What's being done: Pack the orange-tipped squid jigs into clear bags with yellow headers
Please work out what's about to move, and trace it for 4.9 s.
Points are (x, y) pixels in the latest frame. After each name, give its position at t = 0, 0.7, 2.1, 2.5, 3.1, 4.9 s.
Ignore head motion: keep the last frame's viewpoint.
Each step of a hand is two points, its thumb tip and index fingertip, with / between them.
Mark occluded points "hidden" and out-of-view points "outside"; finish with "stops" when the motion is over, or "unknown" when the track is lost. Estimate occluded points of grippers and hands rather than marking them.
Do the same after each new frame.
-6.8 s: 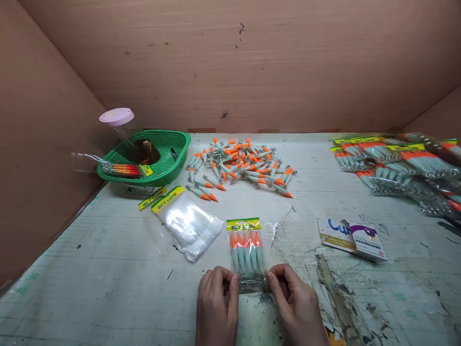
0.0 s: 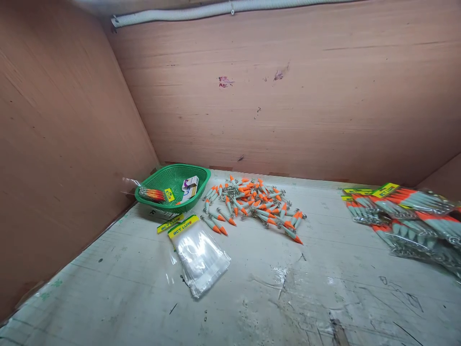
clear bag with yellow header: (199, 253) (199, 253) (199, 253) (199, 253) (201, 239) (240, 267)
orange-tipped squid jig: hidden hidden hidden hidden (299, 233) (257, 280)

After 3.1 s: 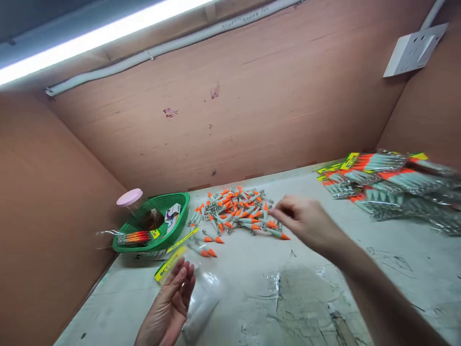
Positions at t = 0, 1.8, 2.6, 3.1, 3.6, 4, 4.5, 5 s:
clear bag with yellow header: (190, 271) (235, 288) (233, 276) (235, 275) (238, 266) (233, 274) (242, 288) (229, 283)
orange-tipped squid jig: (275, 234) (236, 303) (223, 294) (220, 286) (228, 285) (211, 285) (213, 300) (208, 286)
orange-tipped squid jig: hidden hidden hidden hidden hidden hidden (240, 229) (272, 219)
left hand: (184, 277)/(180, 263) (218, 275)/(220, 273) (216, 280)/(231, 272) (223, 286)/(229, 280) (217, 285)/(228, 270) (218, 285)/(229, 268) (217, 284)/(227, 271) (211, 274)/(218, 262)
right hand: (266, 214)/(268, 209) (263, 329)/(248, 316) (244, 314)/(236, 291) (240, 321)/(229, 290) (253, 318)/(240, 299) (244, 311)/(225, 291) (241, 311)/(229, 302) (275, 218)/(276, 214)

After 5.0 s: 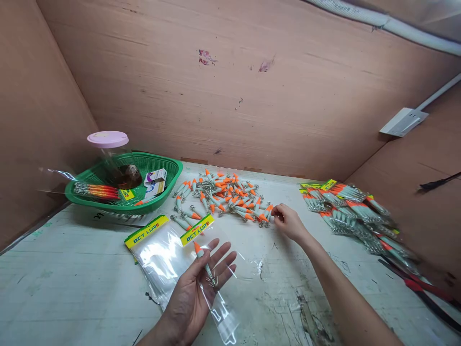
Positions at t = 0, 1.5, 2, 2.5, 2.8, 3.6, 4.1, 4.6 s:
orange-tipped squid jig: (205, 262) (209, 264) (216, 270) (209, 270) stops
orange-tipped squid jig: (267, 213) (260, 316) (226, 269) (217, 266) stops
orange-tipped squid jig: hidden hidden hidden (266, 213) (266, 214) (275, 255) (269, 256) hidden
left hand: (210, 251)/(214, 241) (216, 253)/(220, 246) (219, 256)/(229, 250) (217, 257)/(219, 247) (219, 257)/(221, 249) (215, 254)/(219, 246) (218, 257)/(222, 249) (217, 252)/(220, 247)
right hand: (269, 213)/(269, 210) outside/(284, 338) (255, 311)/(239, 290) (279, 247)/(275, 243) (263, 214)/(265, 215) (279, 241)/(276, 242) (273, 275)/(267, 267) unknown

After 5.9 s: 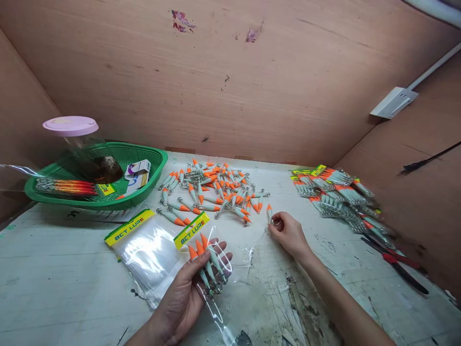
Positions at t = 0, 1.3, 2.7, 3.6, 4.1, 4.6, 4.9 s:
orange-tipped squid jig: (214, 258) (214, 259) (208, 250) (212, 260) stops
orange-tipped squid jig: (270, 215) (261, 251) (230, 277) (216, 255) (216, 251) stops
orange-tipped squid jig: hidden hidden (258, 197) (258, 197) (258, 197) (266, 203) (272, 215)
left hand: (213, 252)/(212, 240) (213, 254)/(214, 243) (201, 244)/(204, 235) (211, 253)/(214, 243) (210, 251)/(210, 240) stops
right hand: (265, 222)/(270, 224) (279, 272)/(264, 263) (255, 325)/(235, 296) (251, 301)/(236, 297) (255, 206)/(257, 204) (263, 206)/(263, 201) (264, 221)/(262, 221)

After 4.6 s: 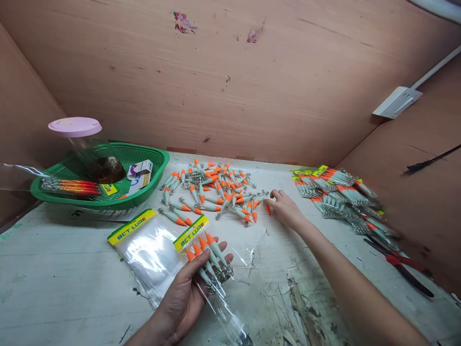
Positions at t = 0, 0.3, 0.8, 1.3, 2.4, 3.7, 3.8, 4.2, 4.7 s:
clear bag with yellow header: (207, 258) (206, 257) (205, 257) (206, 259) (207, 258) (216, 262) (214, 262) (210, 262) (212, 270)
orange-tipped squid jig: (200, 269) (200, 269) (198, 267) (198, 267) (200, 268) (207, 279) (205, 282) (201, 282) (204, 291)
orange-tipped squid jig: (206, 263) (207, 264) (205, 261) (204, 262) (206, 263) (214, 274) (212, 275) (208, 275) (211, 285)
orange-tipped squid jig: (212, 258) (212, 257) (211, 256) (211, 257) (211, 256) (221, 268) (218, 268) (215, 268) (217, 278)
orange-tipped squid jig: (218, 252) (217, 251) (216, 251) (216, 252) (217, 251) (227, 263) (226, 265) (222, 264) (224, 274)
orange-tipped squid jig: (267, 204) (273, 215) (262, 250) (255, 242) (238, 297) (228, 272) (226, 273) (219, 271) (221, 279)
left hand: (211, 251)/(210, 239) (211, 250)/(211, 239) (210, 249)/(211, 238) (210, 249)/(211, 239) (211, 249)/(213, 240) (222, 260)/(225, 254) (222, 260)/(223, 250) (223, 260)/(221, 250) (230, 267)/(226, 260)
right hand: (264, 206)/(264, 201) (265, 221)/(263, 221) (278, 261)/(267, 252) (272, 256)/(262, 246) (268, 344)/(249, 331) (258, 297)/(254, 289) (257, 298)/(251, 292) (254, 300)/(245, 295) (253, 314)/(246, 305)

